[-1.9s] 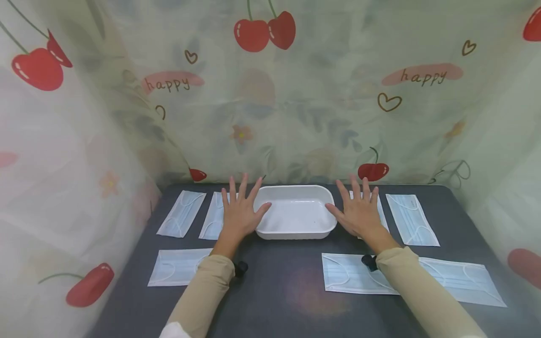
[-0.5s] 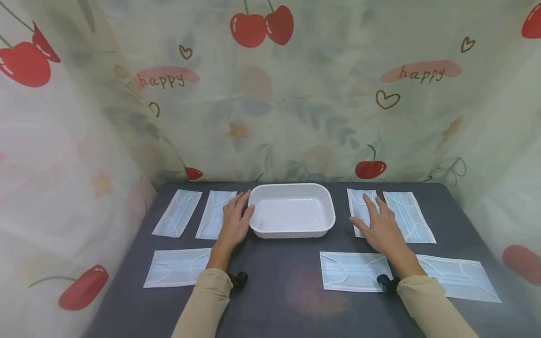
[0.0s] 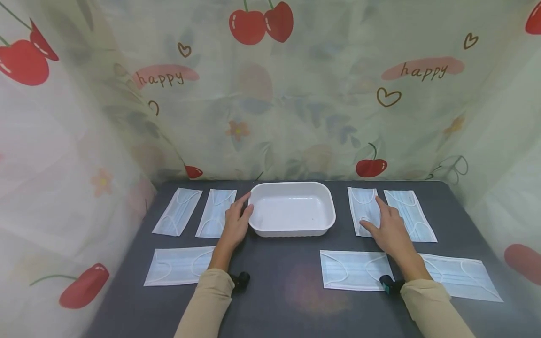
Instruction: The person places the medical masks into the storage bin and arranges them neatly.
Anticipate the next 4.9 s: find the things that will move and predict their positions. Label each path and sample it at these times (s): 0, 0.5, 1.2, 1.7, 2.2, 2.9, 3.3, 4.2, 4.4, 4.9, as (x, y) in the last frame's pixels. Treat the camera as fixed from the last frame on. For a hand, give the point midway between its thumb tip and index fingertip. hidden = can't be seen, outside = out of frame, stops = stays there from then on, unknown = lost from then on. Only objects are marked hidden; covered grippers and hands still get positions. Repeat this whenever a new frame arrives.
light blue medical mask: (365, 211) (365, 211) (365, 211) (365, 211) (364, 210) (369, 204) (372, 199) (373, 183) (369, 179) (351, 178)
right hand: (366, 208) (373, 218) (375, 224) (374, 226) (373, 225) (382, 212) (388, 204) (400, 184) (399, 179) (384, 174)

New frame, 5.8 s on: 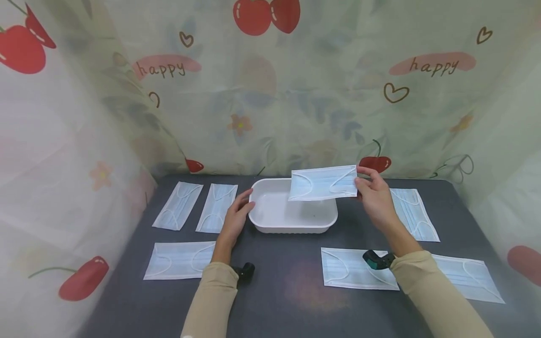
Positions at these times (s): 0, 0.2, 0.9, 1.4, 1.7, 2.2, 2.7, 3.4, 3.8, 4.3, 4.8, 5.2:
light blue medical mask: (323, 183) (318, 186) (298, 191) (288, 198) (284, 200) (281, 202) (283, 205) (285, 210) stops
right hand: (353, 172) (346, 173) (325, 178) (313, 183) (307, 184) (303, 186) (303, 190) (307, 191) (307, 193) (314, 200) (333, 203) (347, 206)

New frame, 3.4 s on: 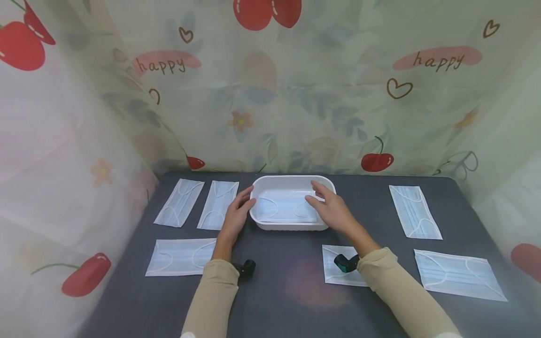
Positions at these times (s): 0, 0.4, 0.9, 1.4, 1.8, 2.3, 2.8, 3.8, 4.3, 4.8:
right hand: (308, 189) (308, 191) (315, 198) (334, 200) (348, 203) (360, 211) (367, 220) (374, 242) (376, 254) (374, 246)

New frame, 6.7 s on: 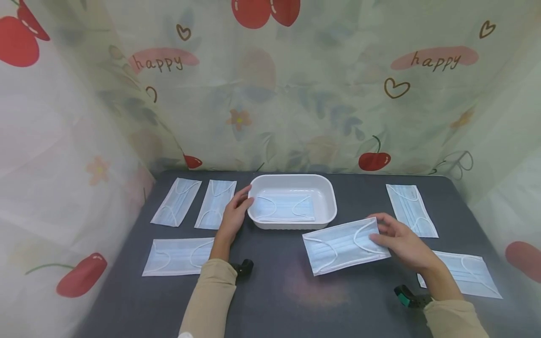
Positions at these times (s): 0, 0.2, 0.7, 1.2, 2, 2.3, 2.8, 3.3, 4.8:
light blue medical mask: (345, 246) (344, 237) (342, 222) (333, 211) (319, 201) (313, 199) (311, 192) (302, 190) (280, 196)
right hand: (364, 226) (364, 220) (368, 209) (361, 201) (348, 190) (342, 188) (338, 183) (329, 179) (301, 182)

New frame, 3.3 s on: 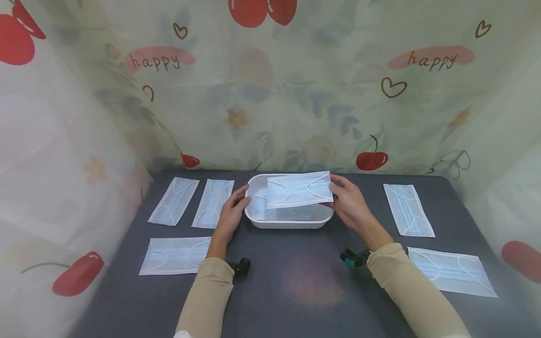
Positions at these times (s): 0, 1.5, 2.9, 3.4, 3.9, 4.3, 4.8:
light blue medical mask: (299, 190) (277, 196) (281, 203) stops
right hand: (326, 179) (298, 181) (306, 180) (303, 173) (309, 182) (317, 181) (336, 183)

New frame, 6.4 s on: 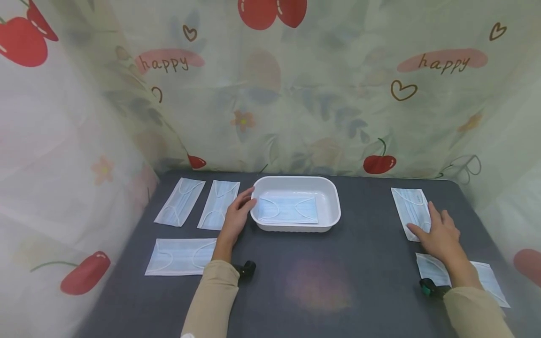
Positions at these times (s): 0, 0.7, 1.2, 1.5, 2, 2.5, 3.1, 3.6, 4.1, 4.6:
light blue medical mask: (415, 213) (415, 213) (416, 215) (416, 214) (418, 211) (421, 205) (412, 195) (396, 192) (381, 188) (361, 187)
right hand: (414, 210) (425, 224) (426, 229) (428, 228) (431, 224) (437, 216) (432, 205) (420, 198) (409, 191) (389, 186)

